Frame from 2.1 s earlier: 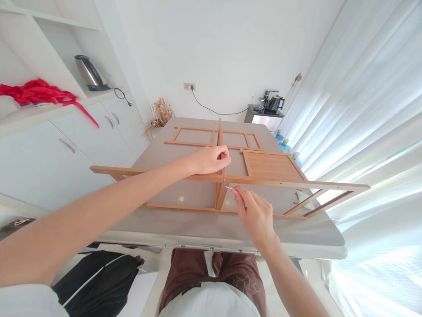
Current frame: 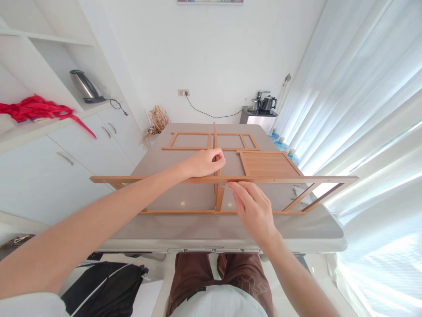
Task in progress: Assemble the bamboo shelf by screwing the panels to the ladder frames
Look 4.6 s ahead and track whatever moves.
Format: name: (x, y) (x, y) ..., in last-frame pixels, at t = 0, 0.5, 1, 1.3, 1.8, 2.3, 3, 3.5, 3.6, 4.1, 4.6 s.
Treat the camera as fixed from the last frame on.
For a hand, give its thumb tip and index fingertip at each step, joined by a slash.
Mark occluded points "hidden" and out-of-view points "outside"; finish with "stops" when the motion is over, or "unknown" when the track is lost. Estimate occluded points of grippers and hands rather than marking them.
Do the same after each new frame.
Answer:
bamboo ladder frame with attached shelf panel: (218, 187) (218, 187) (219, 188) (219, 188) (218, 188) (218, 189) (223, 188) (226, 188) (227, 188) (240, 160) (243, 123)
small metal hex key: (226, 184) (225, 186) (226, 186) (226, 185) (225, 186) (233, 191) (291, 227) (287, 232) (289, 234) (306, 233) (323, 224)
left hand: (224, 163)/(219, 165) (224, 163)/(220, 165) (223, 162)/(220, 166) (224, 163)/(219, 165) (223, 162)/(219, 166) (224, 162)/(220, 166) (237, 174)/(220, 180) (234, 183)/(216, 184) (236, 182)/(216, 183) (229, 119)/(198, 132) (189, 17)/(159, 77)
right hand: (238, 191)/(229, 186) (234, 192)/(228, 187) (235, 193)/(227, 186) (234, 193)/(227, 186) (234, 191)/(226, 188) (240, 195)/(234, 194) (299, 231)/(292, 232) (295, 239)/(286, 237) (296, 241)/(287, 238) (316, 241)/(303, 237) (334, 233)/(318, 230)

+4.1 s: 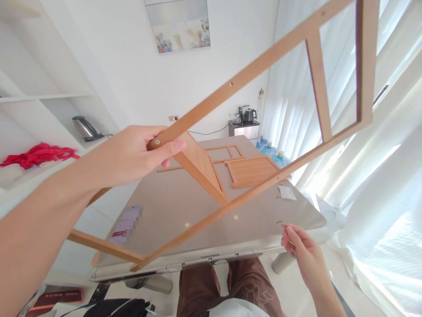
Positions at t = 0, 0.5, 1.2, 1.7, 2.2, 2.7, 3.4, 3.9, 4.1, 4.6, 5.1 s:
bamboo ladder frame with attached shelf panel: (198, 169) (190, 146) (185, 161) (181, 179) (197, 188) (206, 197) (213, 199) (209, 199) (210, 198) (208, 197) (212, 197)
small metal hex key: (282, 224) (288, 211) (222, 158) (169, 117) (171, 147) (183, 163) (195, 165) (198, 166) (209, 165) (241, 160) (301, 152)
left hand: (181, 145)/(167, 155) (142, 107)/(133, 132) (122, 174)/(136, 193) (156, 198)/(167, 193) (190, 210)/(194, 205) (207, 217)/(214, 215) (209, 217)/(225, 218) (214, 232)/(214, 237) (198, 233)/(200, 233) (211, 197)/(210, 192) (213, 195)/(210, 191)
right hand: (288, 228)/(283, 228) (295, 216)/(288, 218) (226, 127)/(228, 132) (175, 114)/(177, 120) (177, 144)/(178, 148) (188, 160)/(191, 163) (199, 161)/(201, 165) (205, 163)/(207, 167) (203, 164)/(205, 168) (204, 162)/(205, 167) (299, 159)/(292, 141)

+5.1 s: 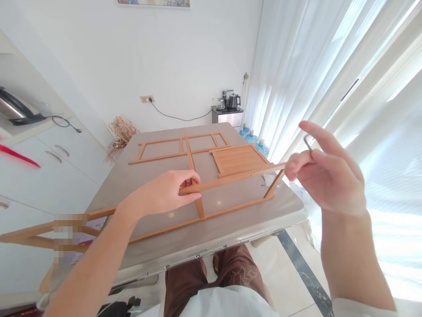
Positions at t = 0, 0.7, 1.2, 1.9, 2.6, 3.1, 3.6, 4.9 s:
right hand: (306, 152)/(297, 129) (295, 182)/(296, 186) (264, 179)/(265, 178) unknown

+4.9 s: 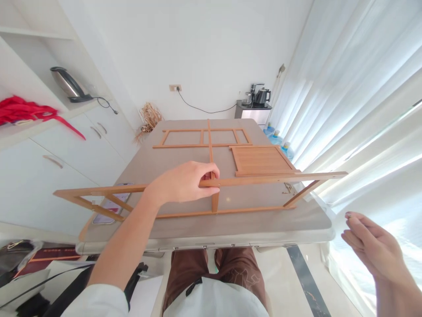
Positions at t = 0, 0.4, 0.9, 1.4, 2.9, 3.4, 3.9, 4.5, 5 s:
right hand: (346, 222)/(341, 222) (337, 228)/(331, 233) (310, 206)/(306, 206) (315, 207)/(305, 207) (310, 192)/(311, 192) unknown

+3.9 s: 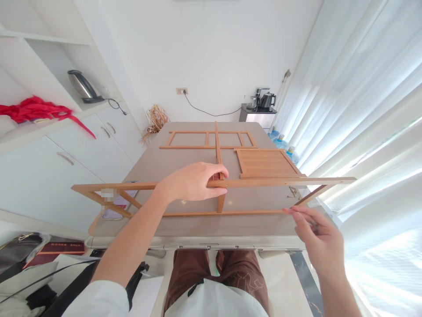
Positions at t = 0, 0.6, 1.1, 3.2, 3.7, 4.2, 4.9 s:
bamboo ladder frame with attached shelf panel: (221, 192) (220, 189) (220, 187) (225, 183) (223, 181) (222, 184) (223, 187)
small metal screw: hidden (225, 196) (226, 190) hidden (227, 185) stops
left hand: (224, 190)/(225, 182) (225, 190)/(228, 181) (220, 189)/(228, 179) (216, 192)/(230, 170) (222, 185)/(232, 168) (229, 190)/(233, 169) (230, 188)/(234, 174)

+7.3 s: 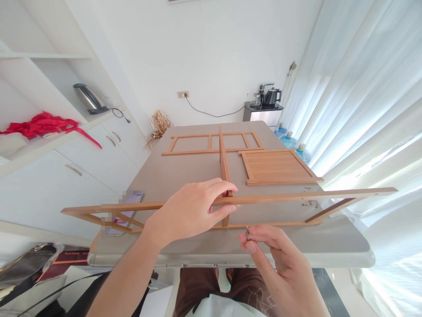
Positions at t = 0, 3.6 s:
bamboo ladder frame with attached shelf panel: (227, 206) (225, 194)
left hand: (232, 208)/(234, 198) (222, 197)/(227, 194)

